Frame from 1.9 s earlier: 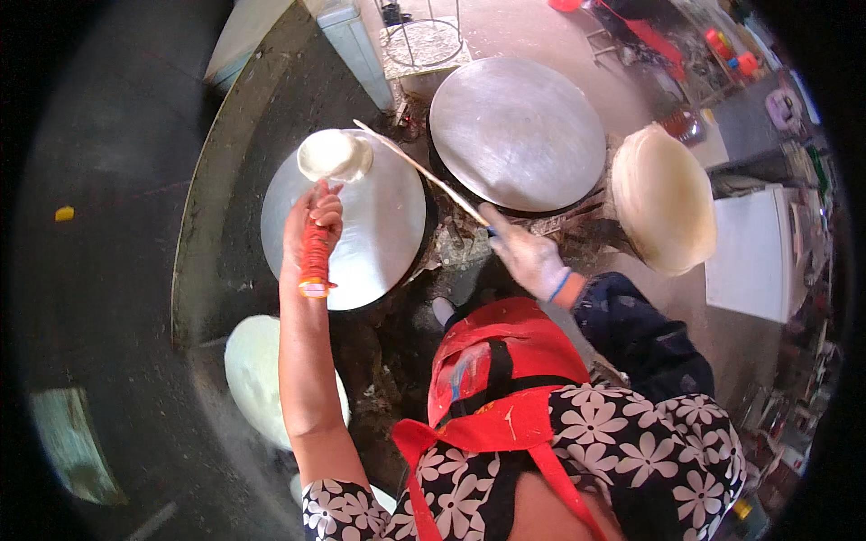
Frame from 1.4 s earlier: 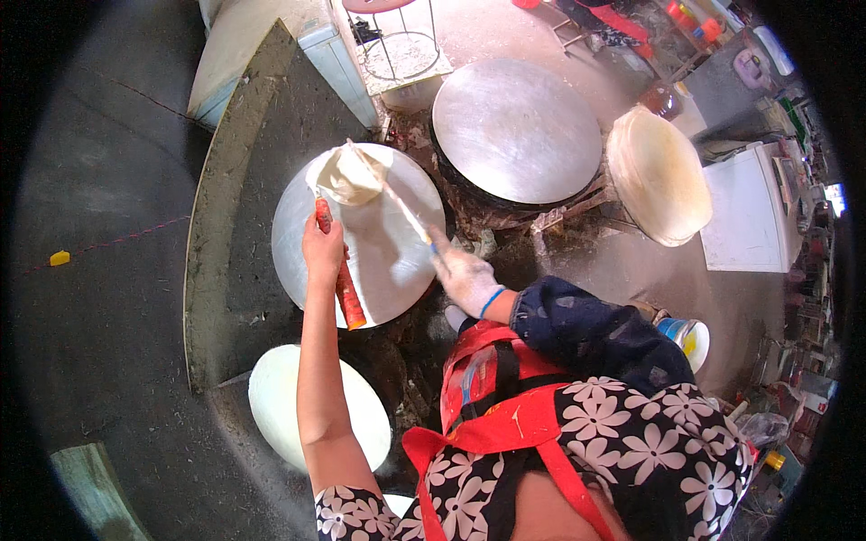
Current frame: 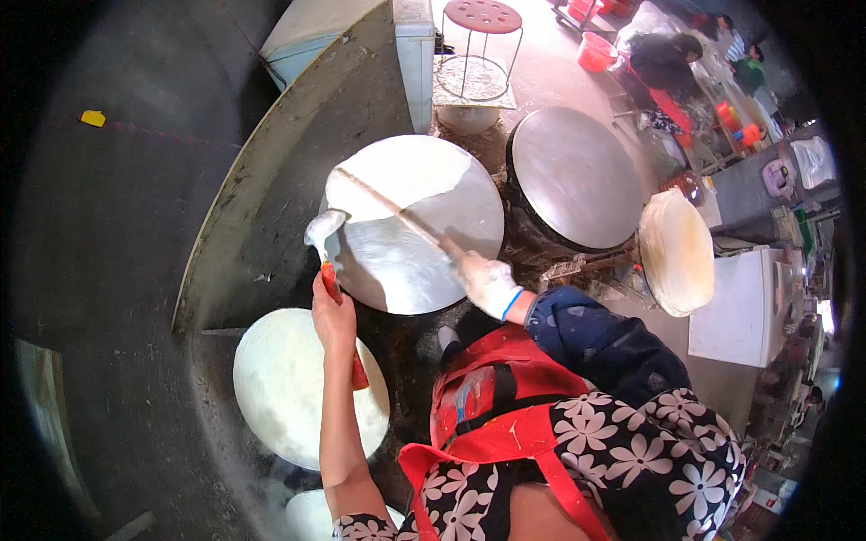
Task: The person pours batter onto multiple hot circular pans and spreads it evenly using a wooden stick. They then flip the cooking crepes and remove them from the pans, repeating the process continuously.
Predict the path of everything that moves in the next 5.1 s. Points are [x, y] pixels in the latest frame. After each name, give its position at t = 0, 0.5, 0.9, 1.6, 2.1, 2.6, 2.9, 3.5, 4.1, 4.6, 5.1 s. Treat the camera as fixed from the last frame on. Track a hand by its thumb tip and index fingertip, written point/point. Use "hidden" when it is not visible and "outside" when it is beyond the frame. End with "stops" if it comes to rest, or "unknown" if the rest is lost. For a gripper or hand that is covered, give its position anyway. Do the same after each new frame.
metal ladle with red handle: [332, 284] [321, 267] [350, 314] [420, 347] [455, 334] [350, 402] [376, 421] [390, 415] [424, 361] [438, 351] [417, 381]
long wooden spreading stick: [396, 211] [397, 229] [393, 240] [391, 191] [470, 224] [403, 305] [446, 262] [468, 230] [471, 180] [461, 149] [468, 173]
left hand: [341, 296]/[321, 272] [333, 269]/[310, 255] [361, 317]/[335, 299] [438, 351]/[410, 334] [472, 346]/[446, 323] [372, 403]/[350, 378] [387, 420]/[382, 400] [397, 411]/[399, 396] [431, 359]/[432, 347] [443, 347]/[447, 340] [424, 377]/[433, 368]
right hand: [463, 269]/[450, 237] [472, 265]/[453, 236] [473, 268]/[451, 249] [467, 209]/[444, 198] [530, 225]/[504, 209] [446, 349]/[438, 321] [485, 321]/[485, 291] [513, 284]/[510, 255] [512, 238]/[509, 210] [486, 213]/[486, 196] [500, 254]/[497, 222]

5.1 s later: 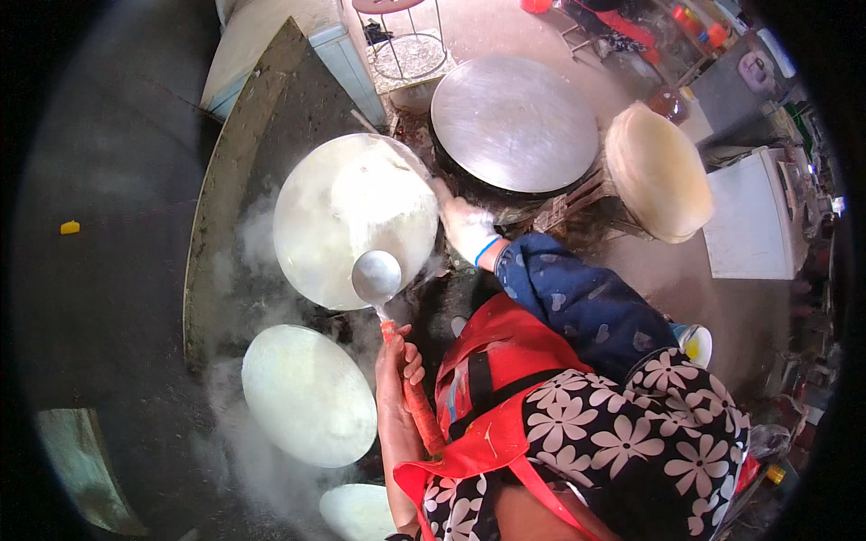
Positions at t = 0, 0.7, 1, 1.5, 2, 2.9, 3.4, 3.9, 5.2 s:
metal ladle with red handle: [392, 339] [356, 298] [319, 280] [372, 324] [295, 341] [498, 71] [524, 108] [498, 104] [411, 137]
long wooden spreading stick: [399, 151] [374, 225] [355, 221] [372, 261] [371, 175] [606, 139] [587, 120] [564, 121] [500, 99]
left hand: [395, 335]/[406, 327] [359, 281]/[361, 292] [314, 261]/[321, 267] [369, 312]/[381, 306] [278, 334]/[311, 305] [499, 49]/[532, 54] [535, 102]/[531, 106] [502, 104]/[495, 91] [421, 144]/[409, 125]
right hand: [449, 212]/[440, 185] [437, 276]/[437, 249] [421, 259]/[403, 234] [432, 313]/[418, 285] [422, 233]/[409, 207] [630, 228]/[639, 195] [596, 193]/[605, 168] [566, 189]/[577, 166] [532, 163]/[528, 137]

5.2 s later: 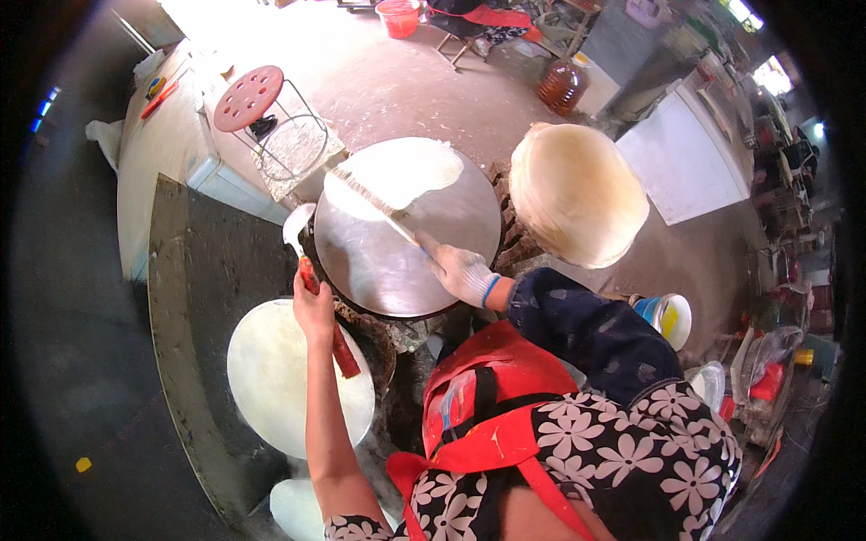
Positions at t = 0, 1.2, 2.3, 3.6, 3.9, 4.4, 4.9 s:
metal ladle with red handle: [310, 279] [384, 374] [359, 415] [426, 402] [435, 379] [456, 350] [449, 345]
long wooden spreading stick: [377, 204] [399, 266] [351, 292] [474, 291] [475, 233] [442, 162] [418, 218]
left hand: [322, 283]/[304, 265] [392, 380]/[370, 356] [381, 411]/[351, 390] [429, 399]/[432, 383] [440, 376]/[440, 361] [461, 344]/[460, 337] [453, 339]/[457, 332]
right hand: [433, 261]/[421, 232] [483, 252]/[455, 243] [415, 346]/[405, 316] [539, 323]/[529, 296] [534, 281]/[523, 255] [490, 216]/[482, 189] [473, 263]/[457, 223]

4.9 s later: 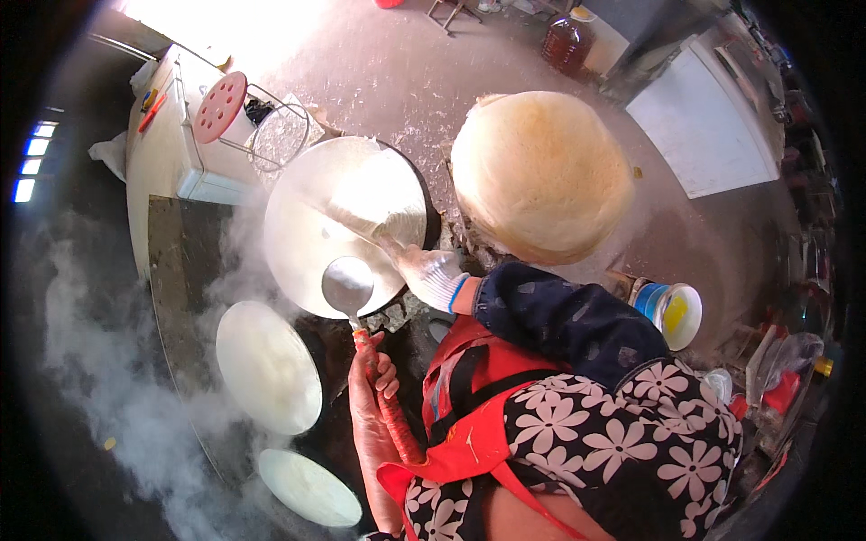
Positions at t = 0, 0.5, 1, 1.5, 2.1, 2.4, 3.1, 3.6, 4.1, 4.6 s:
metal ladle with red handle: [365, 349] [362, 352] [333, 328] [349, 354] [332, 406] [376, 504] outside outside [662, 471] [643, 403]
long wooden spreading stick: [348, 222] [361, 223] [355, 240] [363, 258] [331, 239] [341, 376] outside outside [612, 526] [644, 465]
left hand: [364, 345]/[380, 334] [362, 345]/[377, 336] [329, 310]/[338, 313] [348, 338]/[353, 345] [319, 396]/[329, 373] [365, 501]/[367, 486] outside outside [671, 471]/[654, 480] [649, 409]/[642, 404]
right hand: [410, 261]/[388, 222] [418, 279]/[404, 244] [419, 298]/[406, 267] [449, 305]/[429, 274] [424, 272]/[391, 251] [456, 221]/[450, 210] [416, 517]/[396, 521] outside [569, 524]/[577, 532] [622, 477]/[624, 476]

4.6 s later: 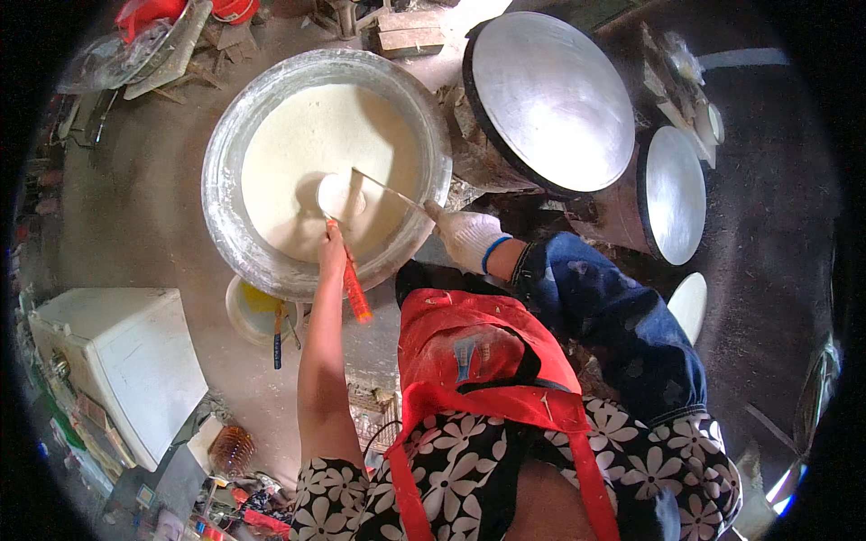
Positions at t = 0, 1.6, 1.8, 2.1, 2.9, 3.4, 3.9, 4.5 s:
metal ladle with red handle: [338, 241] [97, 177] [199, 152] [277, 129] [554, 96] [581, 80] [551, 70] [525, 67]
long wooden spreading stick: [395, 193] outside [360, 24] [446, 70] [601, 174] [631, 129] [611, 113] [605, 112]
left hand: [334, 225]/[340, 232] [63, 118]/[111, 87] [173, 132]/[229, 108] [256, 116]/[318, 95] [550, 74]/[584, 98] [593, 67]/[589, 83] [565, 70]/[559, 68] [536, 71]/[533, 44]
right hand: [443, 237]/[436, 208] [555, 141]/[538, 38] [524, 155]/[509, 84] [552, 181]/[548, 124] [644, 266]/[640, 239] [628, 218]/[644, 188] [603, 192]/[617, 166] [589, 179]/[607, 157]

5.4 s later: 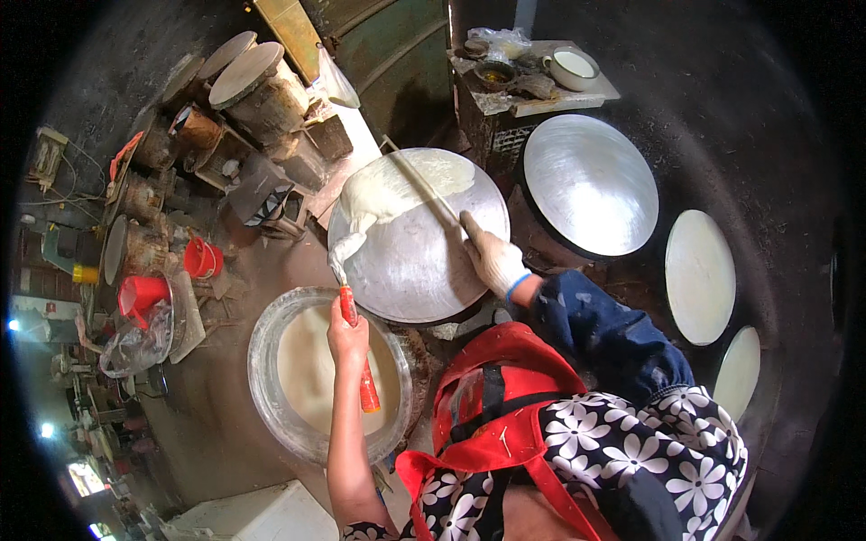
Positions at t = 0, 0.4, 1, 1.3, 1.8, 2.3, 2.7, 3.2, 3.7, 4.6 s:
metal ladle with red handle: [349, 311] [336, 273] [354, 337] [389, 378] [422, 383] [333, 374] [345, 411] [371, 412] [401, 377] [422, 352]
long wooden spreading stick: [426, 187] [406, 237] [386, 210] [405, 271] [436, 275] [377, 310] [451, 294] [481, 291] [498, 275] [446, 224]
left hand: [359, 316]/[341, 293] [347, 275]/[327, 252] [363, 341]/[339, 315] [397, 385]/[374, 355] [435, 392]/[414, 364] [351, 377]/[333, 349] [356, 410]/[354, 390] [380, 408]/[384, 400] [400, 369]/[413, 361] [420, 345]/[435, 343]
right hand: [470, 247]/[459, 217] [487, 270]/[469, 242] [439, 234]/[433, 219] [477, 255]/[465, 241] [528, 253]/[494, 242] [436, 359]/[423, 321] [492, 360]/[492, 326] [529, 352]/[528, 321] [552, 326]/[546, 296] [479, 260]/[473, 239]

